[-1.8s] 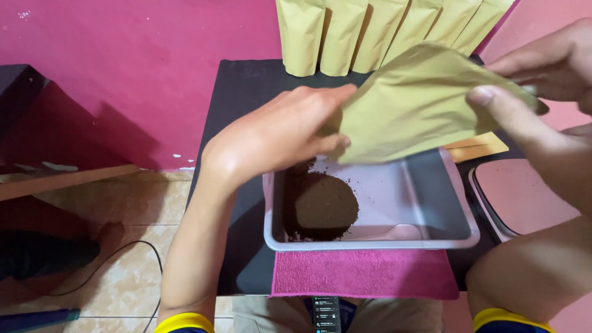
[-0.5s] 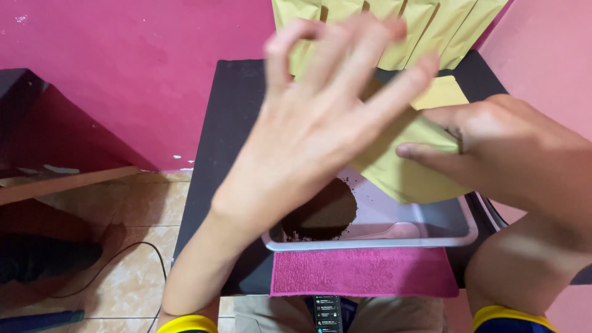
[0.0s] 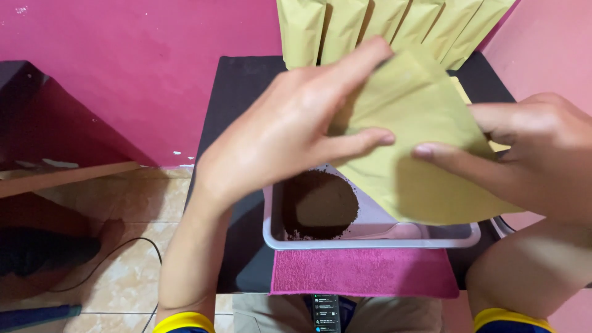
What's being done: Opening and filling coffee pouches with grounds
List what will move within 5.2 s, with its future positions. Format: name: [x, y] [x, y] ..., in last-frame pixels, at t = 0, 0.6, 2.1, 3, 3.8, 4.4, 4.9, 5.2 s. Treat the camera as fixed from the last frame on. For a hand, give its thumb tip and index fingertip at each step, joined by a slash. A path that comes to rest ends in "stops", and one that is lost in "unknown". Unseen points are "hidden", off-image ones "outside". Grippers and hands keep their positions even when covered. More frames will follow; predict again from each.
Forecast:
yellow kraft paper pouch: [421, 143] [434, 159] [433, 165] [417, 176] [417, 178] [415, 179] [416, 159] [430, 97]
left hand: [387, 139]/[391, 48] [404, 142]/[375, 120] [411, 118]/[383, 104] [410, 130]/[379, 119] [419, 142]/[369, 122] [421, 145]/[376, 127] [404, 125]/[334, 121] [409, 113]/[396, 48]
right hand: [427, 156]/[422, 143] [428, 121]/[409, 101] [446, 101]/[432, 88] [427, 121]/[432, 108] [427, 125]/[436, 121] [433, 128]/[436, 120] [439, 98]/[448, 94] [507, 31]/outside

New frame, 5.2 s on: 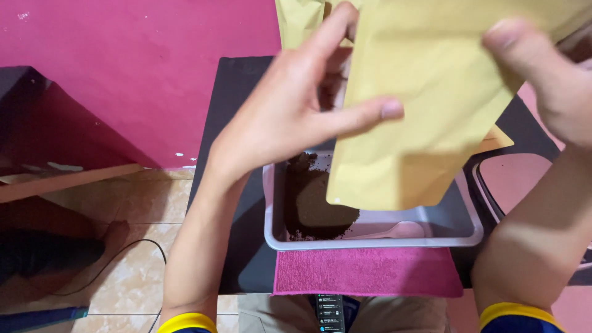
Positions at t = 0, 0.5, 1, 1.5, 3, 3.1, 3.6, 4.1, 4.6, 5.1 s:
yellow kraft paper pouch: [426, 93] [413, 105] [388, 149] [389, 140] [460, 115] [463, 114] [455, 113] [459, 117] stops
left hand: [403, 109]/[388, 44] [362, 173]/[316, 147] [401, 98]/[382, 97] [396, 92]/[381, 84] [347, 26]/outside [350, 29]/outside [344, 25]/outside [347, 44]/[348, 21] [346, 125]/[342, 129] [338, 126]/[335, 127]
right hand: [503, 25]/outside [467, 48]/[480, 33] [415, 102]/[425, 95] [426, 99]/[430, 95] [419, 92]/[421, 78] [404, 91]/[426, 72] [426, 118]/[460, 80] [472, 50]/[495, 28] outside outside

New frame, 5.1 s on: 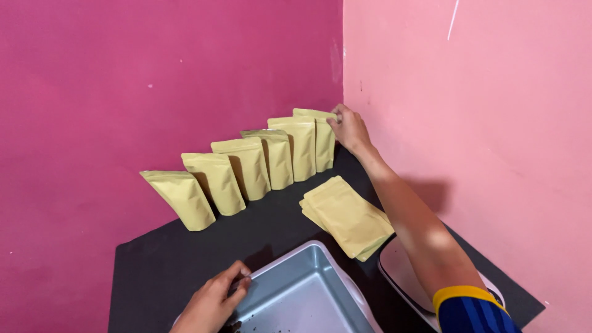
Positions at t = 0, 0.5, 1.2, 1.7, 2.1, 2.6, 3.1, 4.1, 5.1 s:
yellow kraft paper pouch: [321, 139] [334, 118] [218, 200] outside outside outside outside outside outside
left hand: [248, 284]/[246, 285] [248, 277]/[246, 283] [120, 318]/[121, 319] outside outside outside outside outside outside
right hand: [329, 120]/[332, 118] [352, 95]/[350, 91] [236, 161]/[245, 148] outside outside outside outside outside outside

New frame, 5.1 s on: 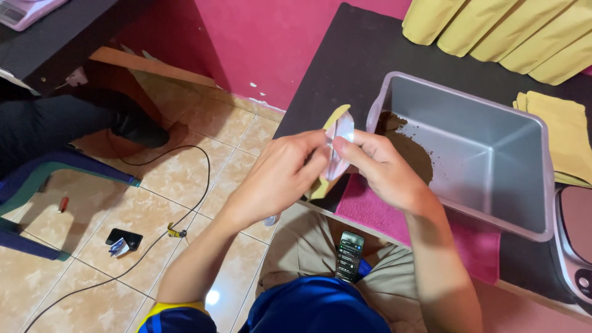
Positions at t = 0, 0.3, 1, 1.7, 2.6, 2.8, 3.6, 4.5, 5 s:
yellow kraft paper pouch: [333, 153] [329, 150] [341, 158] [325, 152] [322, 150] [394, 137] [579, 139] outside [578, 102]
left hand: [328, 150]/[322, 169] [314, 146]/[305, 162] [354, 182]/[328, 112] [349, 177]/[315, 121] [335, 207]/[324, 142] [408, 199]/[391, 96] [587, 124]/outside [580, 73]/[590, 23] [516, 106]/[520, 73]
right hand: [338, 142]/[320, 155] [331, 141]/[324, 157] [375, 149]/[402, 158] [324, 177]/[345, 186] [349, 211]/[375, 161] [341, 228]/[394, 170] [561, 230]/[581, 156] outside [585, 136]/outside

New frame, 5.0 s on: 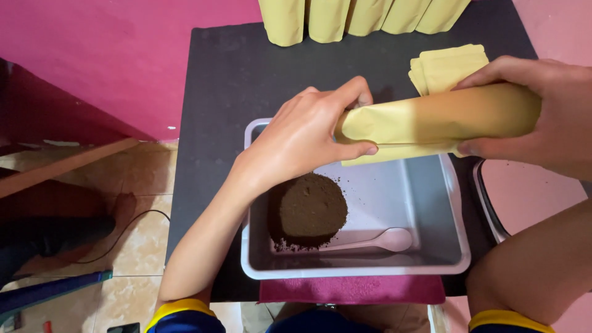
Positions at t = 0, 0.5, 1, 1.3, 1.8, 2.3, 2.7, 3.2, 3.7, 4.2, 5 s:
yellow kraft paper pouch: [435, 122] [403, 135] [388, 137] [386, 136] [385, 135] [382, 119] [376, 112] [393, 88] [393, 98] [361, 107] [377, 103]
left hand: [370, 152]/[355, 119] [353, 163]/[359, 129] [348, 165]/[362, 129] [348, 162]/[356, 133] [351, 167]/[353, 137] [344, 165]/[336, 123] [339, 166]/[331, 115] [345, 172]/[331, 118] [349, 175]/[334, 118] [377, 166]/[337, 33] [384, 167]/[352, 34]
right hand: [462, 148]/[464, 94] [434, 153]/[427, 116] [422, 156]/[404, 119] [422, 157]/[401, 120] [417, 158]/[390, 112] [397, 129]/[377, 93] [385, 135]/[359, 89] [398, 152]/[410, 55] [365, 137]/outside [361, 130]/[349, 78] [376, 151]/[388, 61]

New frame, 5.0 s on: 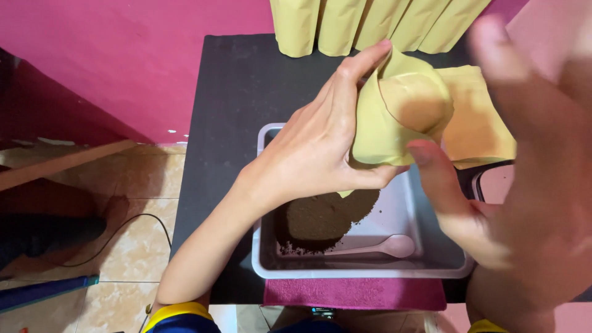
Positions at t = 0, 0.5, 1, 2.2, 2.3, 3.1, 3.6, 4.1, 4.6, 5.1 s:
yellow kraft paper pouch: [400, 111] [397, 114] [392, 121] [407, 123] [404, 123] [400, 130] [399, 130] [397, 134] [407, 128] [406, 146]
left hand: [401, 171]/[381, 48] [407, 166]/[382, 46] [407, 171]/[386, 47] [416, 177]/[392, 52] [416, 179]/[392, 51] [417, 188]/[407, 67] [418, 189]/[399, 59] [416, 190]/[398, 53] [413, 182]/[410, 58] [404, 181]/[397, 103]
right hand: [403, 152]/[420, 71] [414, 157]/[436, 74] [396, 151]/[400, 89] [431, 161]/[500, 58] [406, 190]/[448, 92] [404, 202]/[420, 105] [396, 207]/[416, 103] [389, 190]/[435, 84] [401, 179]/[442, 92] [432, 185]/[425, 147]

